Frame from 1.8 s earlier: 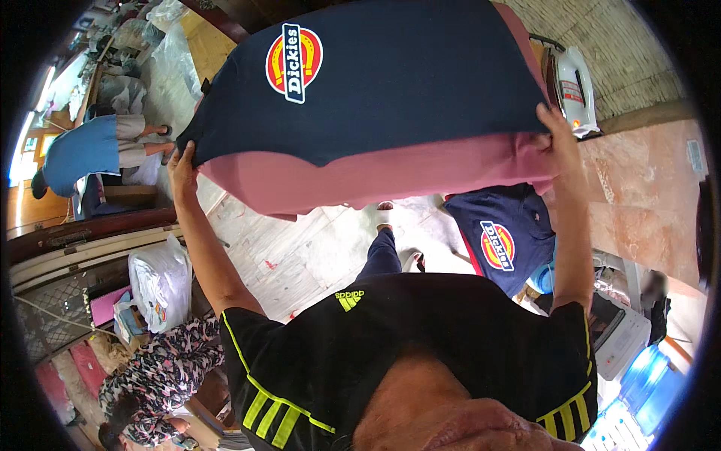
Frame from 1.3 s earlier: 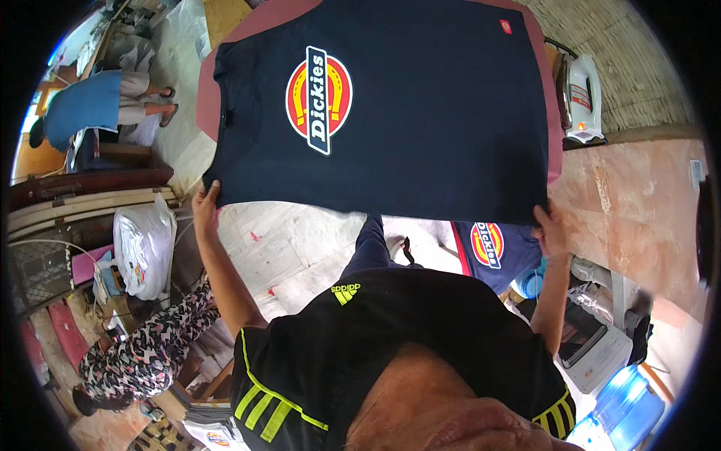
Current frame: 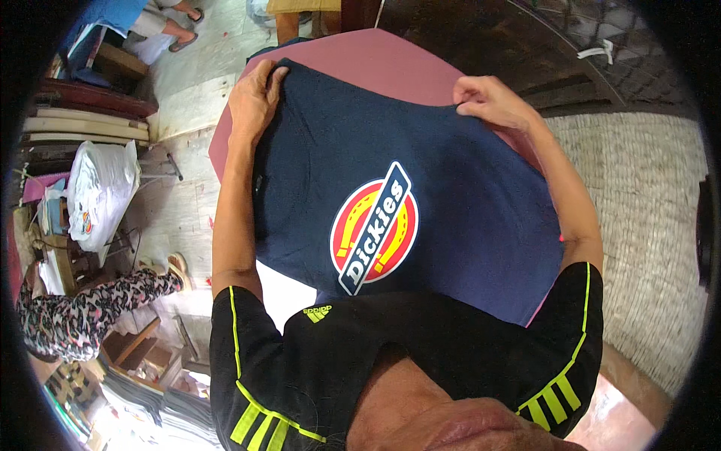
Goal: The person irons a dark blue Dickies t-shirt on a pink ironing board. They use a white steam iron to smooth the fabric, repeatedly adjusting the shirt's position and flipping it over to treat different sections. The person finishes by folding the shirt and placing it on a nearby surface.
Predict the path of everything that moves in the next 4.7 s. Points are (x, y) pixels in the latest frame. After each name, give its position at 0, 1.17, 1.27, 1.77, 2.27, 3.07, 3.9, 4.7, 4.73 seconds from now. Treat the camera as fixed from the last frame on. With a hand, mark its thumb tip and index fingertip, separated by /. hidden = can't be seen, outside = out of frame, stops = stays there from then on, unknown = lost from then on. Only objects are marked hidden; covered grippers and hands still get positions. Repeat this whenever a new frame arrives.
dark blue sleeveless Dickies shirt: (430, 225) (412, 231) (418, 223) (418, 223) (418, 223) (418, 223) (418, 223) (420, 205) (418, 204)
white steam iron: (570, 298) (570, 298) (570, 298) (570, 298) (570, 298) (555, 317) (550, 253) (531, 256) (530, 254)
left hand: (286, 69)/(276, 71) (328, 118)/(301, 84) (328, 117)/(303, 81) (488, 185)/(506, 153) (531, 251)/(552, 230) (553, 223)/(567, 201) (542, 200)/(556, 186) (497, 340)/(498, 338) (497, 339)/(497, 337)
right hand: (461, 109)/(462, 103) (336, 85)/(321, 68) (409, 124)/(402, 111) (504, 194)/(531, 183) (567, 211)/(578, 204) (573, 310)/(570, 305) (596, 213)/(590, 219) (588, 213)/(582, 213) (588, 212)/(582, 212)

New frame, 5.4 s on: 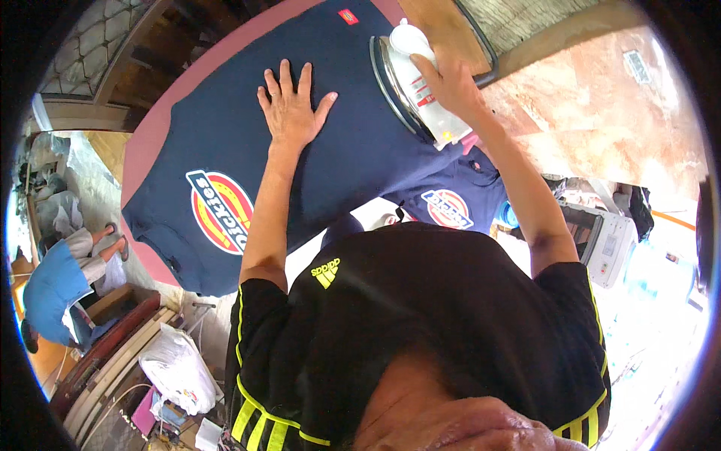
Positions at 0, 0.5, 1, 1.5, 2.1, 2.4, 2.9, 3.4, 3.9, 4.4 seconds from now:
white steam iron: (417, 88) (373, 32) (345, 19) (325, 57) (220, 72) (243, 90) (224, 119) (267, 127) (320, 209) (287, 65)
left hand: (334, 93)/(308, 62) (294, 59)/(271, 39) (295, 59)/(272, 38) (208, 87)/(199, 76) (182, 103)/(180, 103) (180, 104)/(176, 105) (195, 165)/(173, 161) (222, 167)/(195, 164) (225, 174)/(199, 168) (248, 150)/(221, 138)
right hand: (411, 54)/(422, 45) outside outside (312, 46)/(325, 35) (196, 66)/(208, 52) (224, 81)/(236, 68) (197, 118)/(207, 98) (202, 121)/(223, 105) (300, 203)/(315, 183) (250, 31)/(269, 28)

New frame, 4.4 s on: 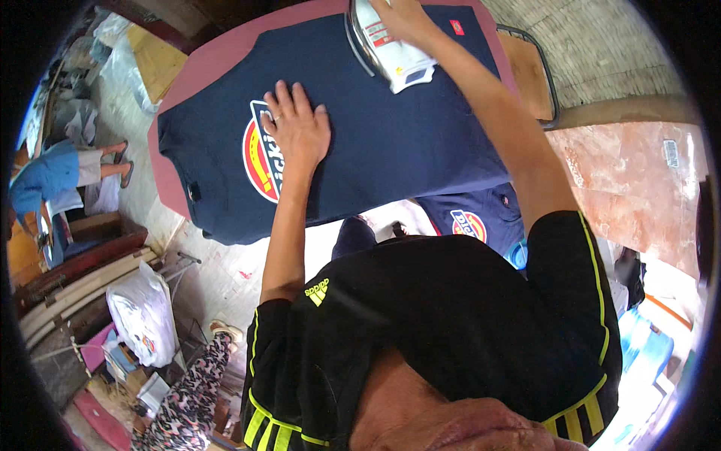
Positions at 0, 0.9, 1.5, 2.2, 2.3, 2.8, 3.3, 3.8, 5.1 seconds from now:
dark blue sleeveless Dickies shirt: (344, 130) (344, 130) (344, 130) (344, 130) (344, 130) (371, 111) (392, 116) (393, 117) (348, 130)
white steam iron: (386, 43) (499, 42) (522, 80) hidden hidden hidden hidden hidden (542, 88)
left hand: (320, 105)/(296, 84) (372, 48)/(354, 19) (357, 49)/(341, 20) (394, 66)/(391, 39) (430, 123)/(436, 108) (450, 238)/(456, 235) (498, 189)/(508, 188) (508, 178)/(514, 178) (487, 156)/(491, 128)
right hand: outside/(381, 4) (506, 7)/(508, 4) (535, 47)/(538, 46) (471, 199)/(473, 195) (462, 196)/(473, 184) (474, 192)/(490, 177) (489, 204)/(500, 208) (511, 190)/(502, 188) (487, 203)/(477, 193)

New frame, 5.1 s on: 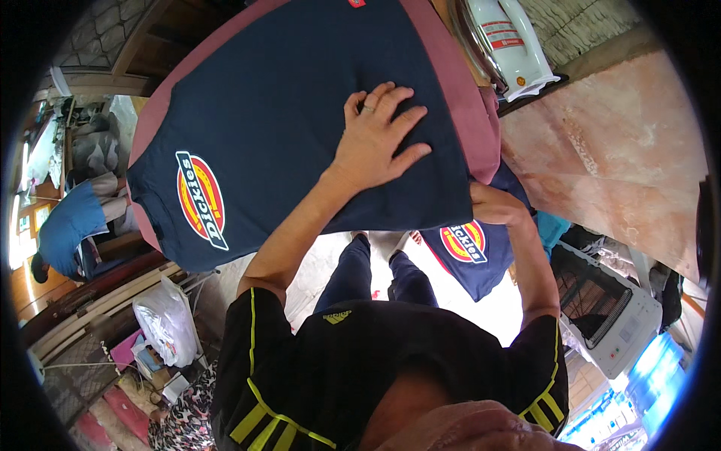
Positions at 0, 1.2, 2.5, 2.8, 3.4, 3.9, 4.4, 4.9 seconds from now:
dark blue sleeveless Dickies shirt: (293, 147) (291, 143) (291, 143) (291, 143) (291, 143) (283, 139) (268, 139) (256, 140)
white steam iron: (502, 43) (502, 43) (304, 90) (228, 73) (203, 82) (160, 143) (154, 156) (151, 162)
left hand: (427, 153)/(426, 115) (386, 30)/outside (198, 83)/(192, 83) (186, 100)/(177, 97) (143, 164)/(143, 163) (142, 172)/(143, 170) (147, 189)/(146, 193) (149, 190)/(150, 193)
right hand: (452, 214)/(440, 200) (377, 90)/(381, 55) (274, 73)/(296, 65) (192, 66)/(214, 53) (183, 82)/(186, 68) (133, 150)/(139, 133) (126, 168)/(131, 151) (124, 176)/(128, 159)

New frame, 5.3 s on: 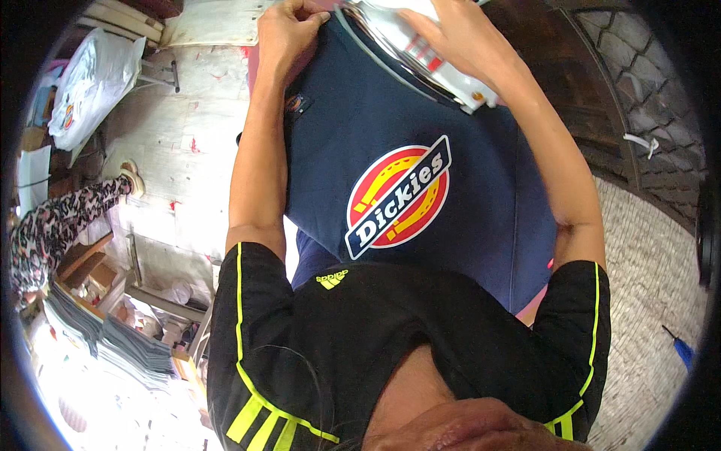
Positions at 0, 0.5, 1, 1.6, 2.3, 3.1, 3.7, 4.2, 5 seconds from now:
white steam iron: (415, 54) (386, 61) (417, 62) (512, 117) (442, 55) (518, 282) (512, 242) (421, 340) (559, 266)
left hand: (323, 13)/(320, 17) (286, 10)/(284, 8) (397, 166)/(386, 122) (351, 30)/(362, 3) (323, 8)/outside (455, 149)/(465, 109) (459, 143)/(474, 103) (411, 204)/(422, 163) (459, 303)/(487, 282)
right hand: (407, 13)/(430, 11) (384, 30)/(406, 12) (414, 42)/(426, 24) (509, 101)/(515, 93) (429, 8)/(446, 8) (527, 266)/(525, 265) (550, 153)/(550, 159) (440, 290)/(452, 283) (582, 229)/(572, 228)

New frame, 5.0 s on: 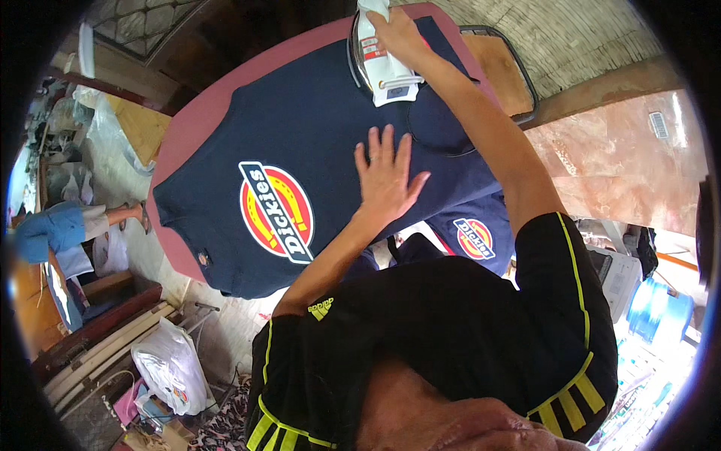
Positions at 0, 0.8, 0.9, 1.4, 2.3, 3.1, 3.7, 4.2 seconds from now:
dark blue sleeveless Dickies shirt: (332, 163) (332, 163) (332, 163) (332, 163) (343, 175) (264, 152) (401, 84) outside
white steam iron: (380, 54) (493, 102) (510, 99) (507, 72) (518, 76) stops
left hand: (422, 173)/(404, 136) (454, 192)/(460, 181) (426, 187)/(433, 176) (396, 216)/(402, 205) (388, 255)/(391, 253) (237, 296)/(221, 272) (43, 235)/(34, 200) unknown
right hand: (368, 14)/(379, 20) (496, 80)/(496, 69) (515, 74)/(515, 79) (511, 42)/(508, 50) (360, 42)/(358, 29) outside unknown

